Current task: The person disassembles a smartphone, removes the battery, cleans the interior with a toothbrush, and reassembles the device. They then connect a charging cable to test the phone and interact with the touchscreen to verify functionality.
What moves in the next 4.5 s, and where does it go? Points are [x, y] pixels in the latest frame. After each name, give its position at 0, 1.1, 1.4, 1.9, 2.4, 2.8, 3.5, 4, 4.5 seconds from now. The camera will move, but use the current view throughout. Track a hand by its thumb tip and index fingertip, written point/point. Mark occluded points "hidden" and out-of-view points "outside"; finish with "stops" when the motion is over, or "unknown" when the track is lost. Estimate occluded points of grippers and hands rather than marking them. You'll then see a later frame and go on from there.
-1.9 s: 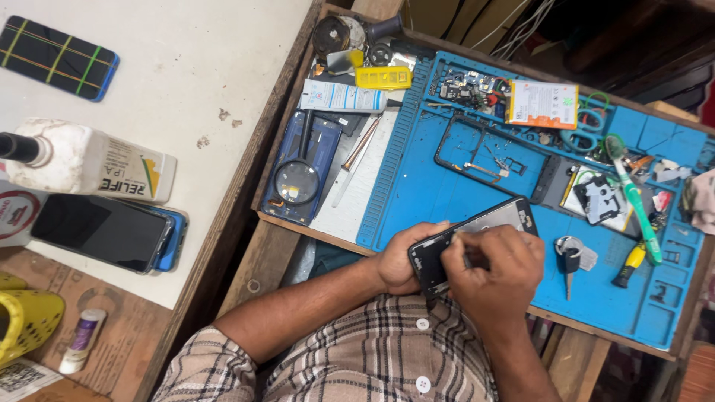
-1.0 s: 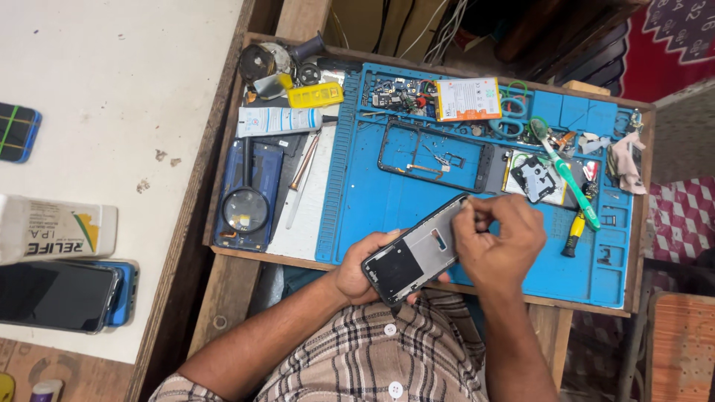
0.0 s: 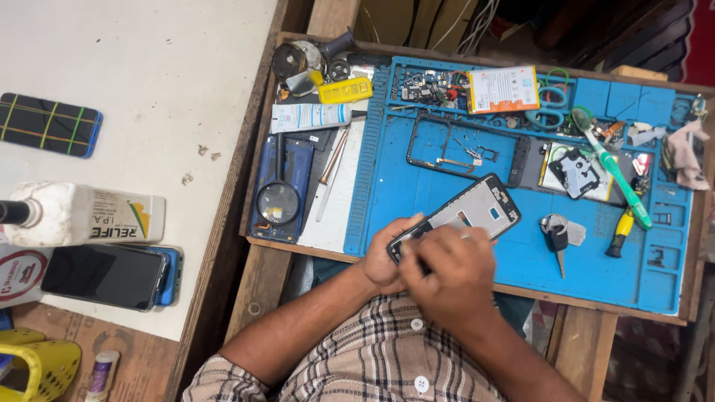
opened smartphone chassis: [458, 221] [454, 230] [455, 238] [458, 243] [457, 246] [458, 251] [450, 242] [438, 230] [434, 244]
left hand: [412, 218]/[437, 241] [417, 219]/[435, 244] [420, 223]/[449, 246] [423, 225]/[450, 247] [423, 229]/[450, 249] [422, 231]/[449, 253] [409, 214]/[465, 223] [392, 208]/[464, 207] [390, 228]/[459, 210]
right hand: [411, 249]/[418, 248] [407, 263]/[395, 256] [404, 260]/[397, 252] [403, 261]/[400, 250] [403, 265]/[400, 256] [403, 255]/[407, 247] [577, 242]/[586, 236] [503, 248]/[511, 243] [500, 253]/[514, 245]

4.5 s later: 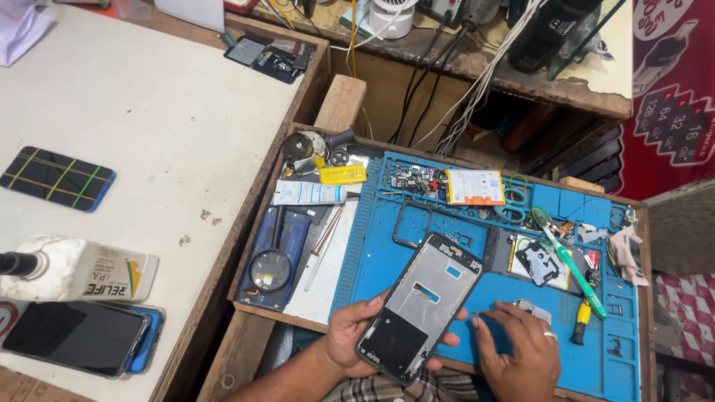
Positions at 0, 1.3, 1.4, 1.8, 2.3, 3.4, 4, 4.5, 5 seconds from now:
opened smartphone chassis: [419, 308] [460, 293] [458, 294] [451, 310] [397, 309] [414, 317] [410, 325] [406, 317] [426, 327]
left hand: [380, 291]/[440, 278] [409, 296]/[398, 239] [407, 293]/[409, 259] [405, 298]/[414, 295] [387, 267]/[388, 259] [422, 317]/[427, 265] [413, 312]/[417, 277] [405, 287]/[412, 274] [438, 294]/[439, 288]
right hand: [477, 322]/[489, 315] [485, 323]/[477, 301] [484, 324]/[476, 303] [511, 331]/[507, 304] [430, 356]/[438, 334] [438, 317]/[448, 273] [437, 326]/[447, 287] [435, 328]/[443, 291] [455, 302]/[457, 285]

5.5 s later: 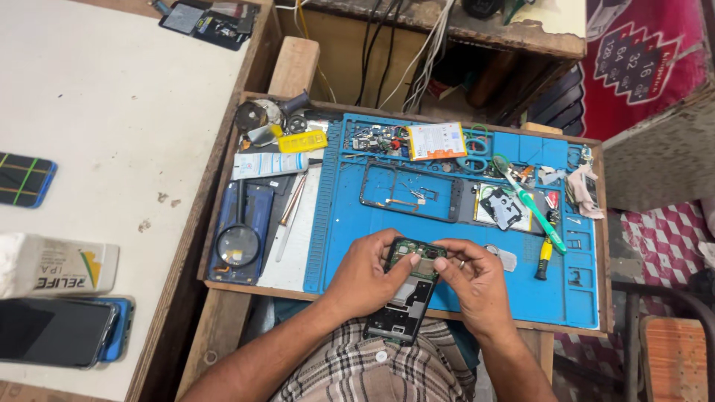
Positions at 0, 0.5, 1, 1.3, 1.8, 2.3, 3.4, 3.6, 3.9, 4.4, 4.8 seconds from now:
opened smartphone chassis: [404, 291] [409, 294] [408, 296] [408, 297] [390, 274] [366, 284] [307, 273] [306, 273] [296, 267] [310, 266] [347, 285]
left hand: [417, 258]/[410, 260] [424, 266]/[412, 266] [424, 267]/[417, 264] [421, 269]/[411, 268] [391, 242]/[391, 226] [371, 252]/[368, 237] [307, 233]/[303, 229] [305, 231]/[302, 230] [290, 225]/[288, 221] [298, 227]/[300, 219] [345, 247]/[347, 238]
right hand: [437, 262]/[435, 247] [434, 252]/[434, 249] [437, 258]/[437, 253] [436, 257]/[437, 253] [452, 257]/[455, 239] [501, 270]/[508, 260] [503, 263]/[509, 261] [507, 261]/[511, 261] [515, 262]/[518, 263] [526, 260]/[530, 261] [512, 236]/[525, 228]

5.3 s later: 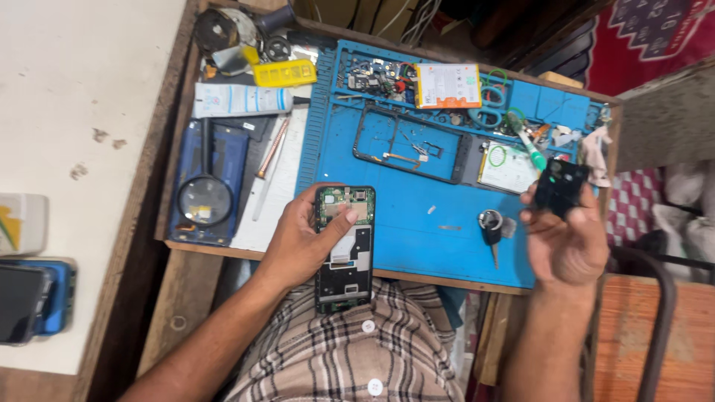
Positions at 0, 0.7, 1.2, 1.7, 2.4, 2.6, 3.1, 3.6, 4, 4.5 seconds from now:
opened smartphone chassis: [344, 249] [345, 246] [355, 237] [304, 201] [365, 232] [363, 236] [364, 234] [367, 225] [361, 217] [364, 218]
white phone battery with yellow edges: [509, 169] [509, 169] [509, 169] [509, 169] [509, 169] [509, 169] [503, 181] [499, 183] [493, 181] [492, 176]
black and grey motherboard cover plate: [560, 186] [522, 195] [434, 162] [425, 150] stops
green and white toothbrush: [532, 150] [532, 150] [532, 150] [532, 150] [557, 175] [549, 171] [515, 166] stops
left hand: [355, 215]/[352, 195] [358, 222]/[353, 190] [369, 213]/[375, 162] [296, 174]/[284, 142] [362, 211]/[354, 175] [365, 211]/[357, 177] [366, 214]/[356, 178] [357, 211]/[335, 162] [352, 217]/[324, 163] [354, 215]/[328, 167]
right hand: [562, 210]/[556, 176] [529, 217]/[519, 183] [438, 187]/[442, 154] [495, 251]/[508, 233] [516, 200]/[536, 158] [514, 201]/[527, 157] [515, 198]/[530, 169] [509, 208]/[520, 167] [500, 212]/[507, 170] [506, 211]/[507, 167]

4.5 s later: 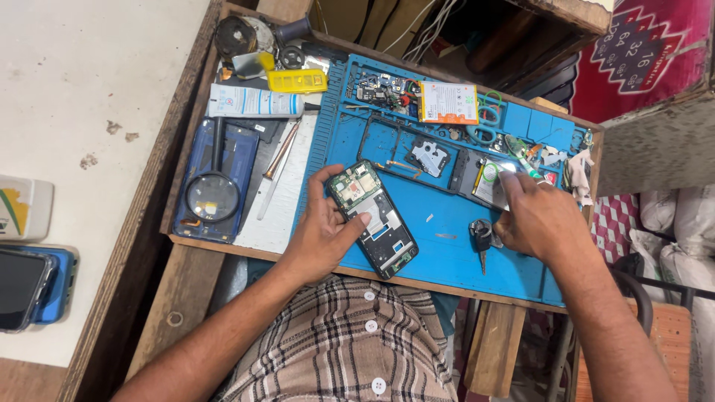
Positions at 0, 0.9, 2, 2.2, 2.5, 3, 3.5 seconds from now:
opened smartphone chassis: [374, 219] [344, 246] [355, 233] [354, 223] [328, 250] [292, 264] [318, 228]
white phone battery with yellow edges: [497, 184] [508, 182] [544, 202] [544, 199] [527, 220] [460, 203] [375, 230]
left hand: [365, 216]/[340, 169] [371, 220]/[348, 173] [361, 214]/[348, 172] [351, 211]/[342, 168] [356, 202]/[343, 159] [348, 208]/[332, 160] [354, 221]/[347, 162]
right hand: [508, 220]/[510, 177] [523, 195]/[527, 178] [566, 188]/[554, 178] [580, 195]/[553, 172] [555, 183]/[527, 172] [487, 191]/[487, 177] [422, 209]/[417, 196]

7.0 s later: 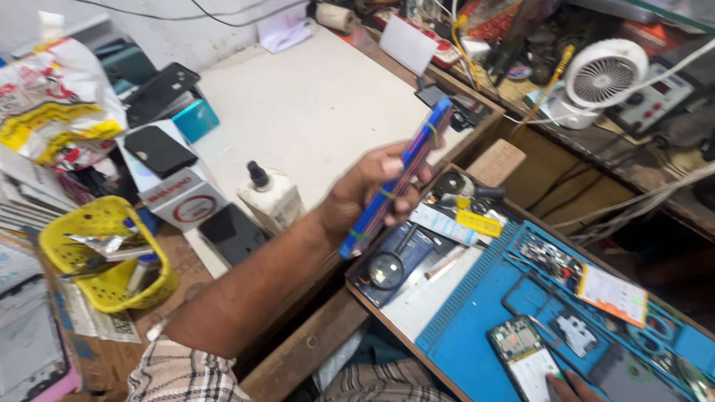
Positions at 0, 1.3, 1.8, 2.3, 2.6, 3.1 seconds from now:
blue phone wrapped in rubber bands: [397, 178] [520, 331] [506, 322] [506, 321] [505, 322] [476, 270]
left hand: [391, 163]/[433, 143] [469, 267]/[540, 322] [464, 266]/[523, 313] [466, 270]/[509, 299] [468, 272]/[515, 305] [467, 242]/[493, 244]

